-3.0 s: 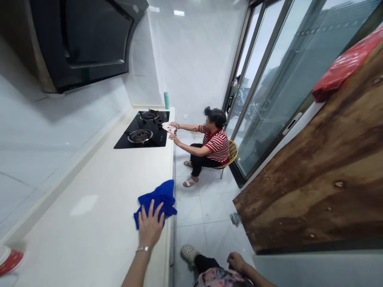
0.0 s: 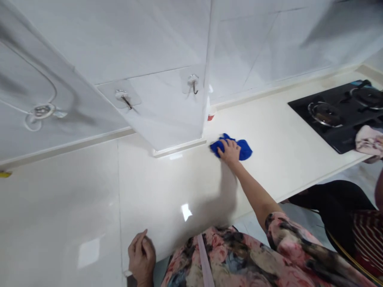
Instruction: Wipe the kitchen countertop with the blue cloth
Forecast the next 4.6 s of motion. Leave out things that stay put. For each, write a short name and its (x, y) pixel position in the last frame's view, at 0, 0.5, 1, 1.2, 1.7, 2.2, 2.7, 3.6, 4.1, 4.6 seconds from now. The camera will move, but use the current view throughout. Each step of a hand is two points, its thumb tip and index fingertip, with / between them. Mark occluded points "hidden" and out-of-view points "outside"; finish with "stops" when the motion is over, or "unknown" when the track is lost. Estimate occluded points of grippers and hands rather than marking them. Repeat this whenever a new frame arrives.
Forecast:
blue cloth: (231, 148) (188, 161) (168, 167) (168, 155) (200, 145) (191, 152) (167, 160) (209, 147) (194, 158) (158, 172)
left hand: (145, 240)/(146, 231) (148, 241)/(148, 232) (150, 240)/(153, 231) (150, 240)/(154, 231) (150, 240)/(154, 232) (132, 189)/(128, 180) (131, 182)/(124, 174) stops
right hand: (218, 148)/(220, 141) (174, 165)/(178, 155) (159, 175)/(151, 170) (163, 161)/(155, 159) (199, 151)/(193, 143) (184, 157)/(183, 147) (162, 165)/(156, 157) (206, 148)/(208, 140) (186, 156)/(190, 151) (154, 177)/(151, 166)

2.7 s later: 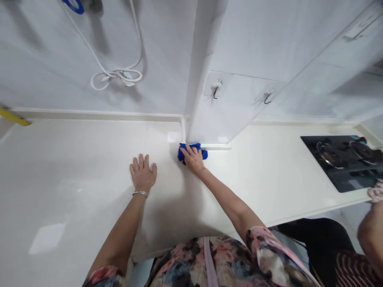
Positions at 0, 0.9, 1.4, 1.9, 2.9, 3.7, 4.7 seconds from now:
blue cloth: (191, 153) (232, 153) (215, 159) (180, 162) (211, 161) (188, 200) (203, 184)
right hand: (186, 157)/(182, 148) (230, 153)/(232, 146) (209, 155)/(213, 152) (175, 167)/(174, 155) (201, 158)/(213, 151) (187, 213)/(184, 194) (195, 194)/(197, 176)

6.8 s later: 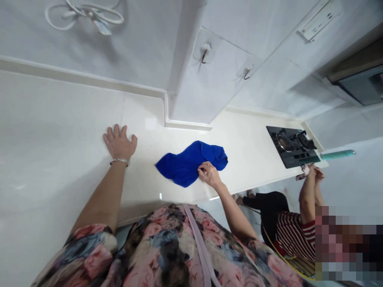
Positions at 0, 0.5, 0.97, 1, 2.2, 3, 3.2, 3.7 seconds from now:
blue cloth: (191, 163) (192, 162) (194, 162) (194, 162) (196, 169) (211, 157) (209, 155) (205, 158)
left hand: (135, 136)/(129, 126) (135, 136)/(129, 126) (135, 135)/(129, 126) (135, 135)/(129, 126) (194, 154)/(190, 152) (197, 124)/(198, 121) (199, 119)/(198, 116) (185, 150)/(180, 148)
right hand: (203, 165)/(201, 164) (210, 158)/(210, 159) unknown

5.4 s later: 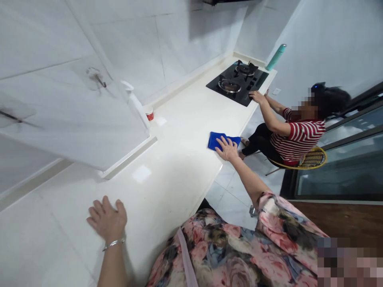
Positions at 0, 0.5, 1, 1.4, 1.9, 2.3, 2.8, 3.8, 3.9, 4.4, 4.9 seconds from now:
blue cloth: (223, 142) (177, 183) (216, 161) (219, 145) (176, 147) (139, 192) (181, 142) (182, 193) (192, 180) (204, 167) (191, 151)
right hand: (215, 149)/(216, 140) (171, 200)/(165, 187) (213, 172)/(208, 166) (208, 145)/(212, 138) (164, 151)/(167, 140) (129, 212)/(120, 198) (175, 150)/(172, 141) (180, 206)/(169, 197) (188, 192)/(180, 182) (196, 175)/(191, 163) (182, 160)/(178, 150)

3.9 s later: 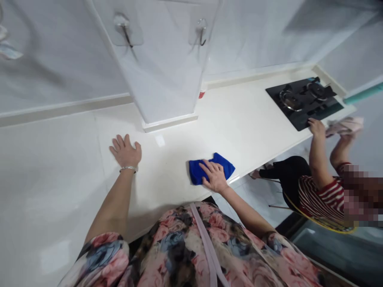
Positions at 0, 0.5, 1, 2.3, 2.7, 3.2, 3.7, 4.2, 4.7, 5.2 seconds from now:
blue cloth: (211, 169) (227, 164) (223, 142) (227, 93) (253, 93) (248, 91) (226, 101) (217, 136) (213, 155) (213, 155)
left hand: (137, 143)/(127, 136) (136, 141)/(125, 135) (161, 145)/(144, 140) (180, 147)/(171, 136) (180, 147)/(171, 135) (181, 146)/(171, 134) (181, 144)/(170, 136) (183, 143)/(171, 138) (186, 147)/(175, 139) (122, 177)/(115, 169)
right hand: (203, 177)/(199, 164) (216, 167)/(216, 155) (210, 147)/(210, 136) (217, 97)/(216, 90) (244, 91)/(245, 87) (240, 87)/(246, 85) (215, 104)/(215, 97) (204, 145)/(203, 132) (203, 165)/(198, 151) (205, 162)/(200, 150)

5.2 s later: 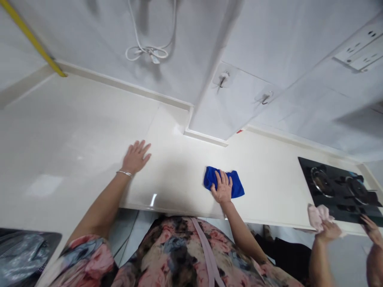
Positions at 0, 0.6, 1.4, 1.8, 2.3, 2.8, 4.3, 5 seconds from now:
blue cloth: (224, 182) (212, 160) (158, 190) (213, 195) (194, 187) (166, 170) (168, 130) (177, 118)
left hand: (150, 154)/(149, 146) (103, 153)/(97, 145) (104, 153)/(99, 144) (104, 152)/(99, 144) (104, 151)/(100, 144) (137, 161)/(138, 150) (174, 130)/(176, 121) (183, 116)/(187, 115)
right hand: (214, 183)/(215, 171) (203, 151)/(211, 147) (151, 206)/(146, 191) (203, 198)/(204, 186) (186, 185)/(191, 173) (190, 174)/(190, 165) (211, 201)/(213, 190) (212, 202)/(213, 191)

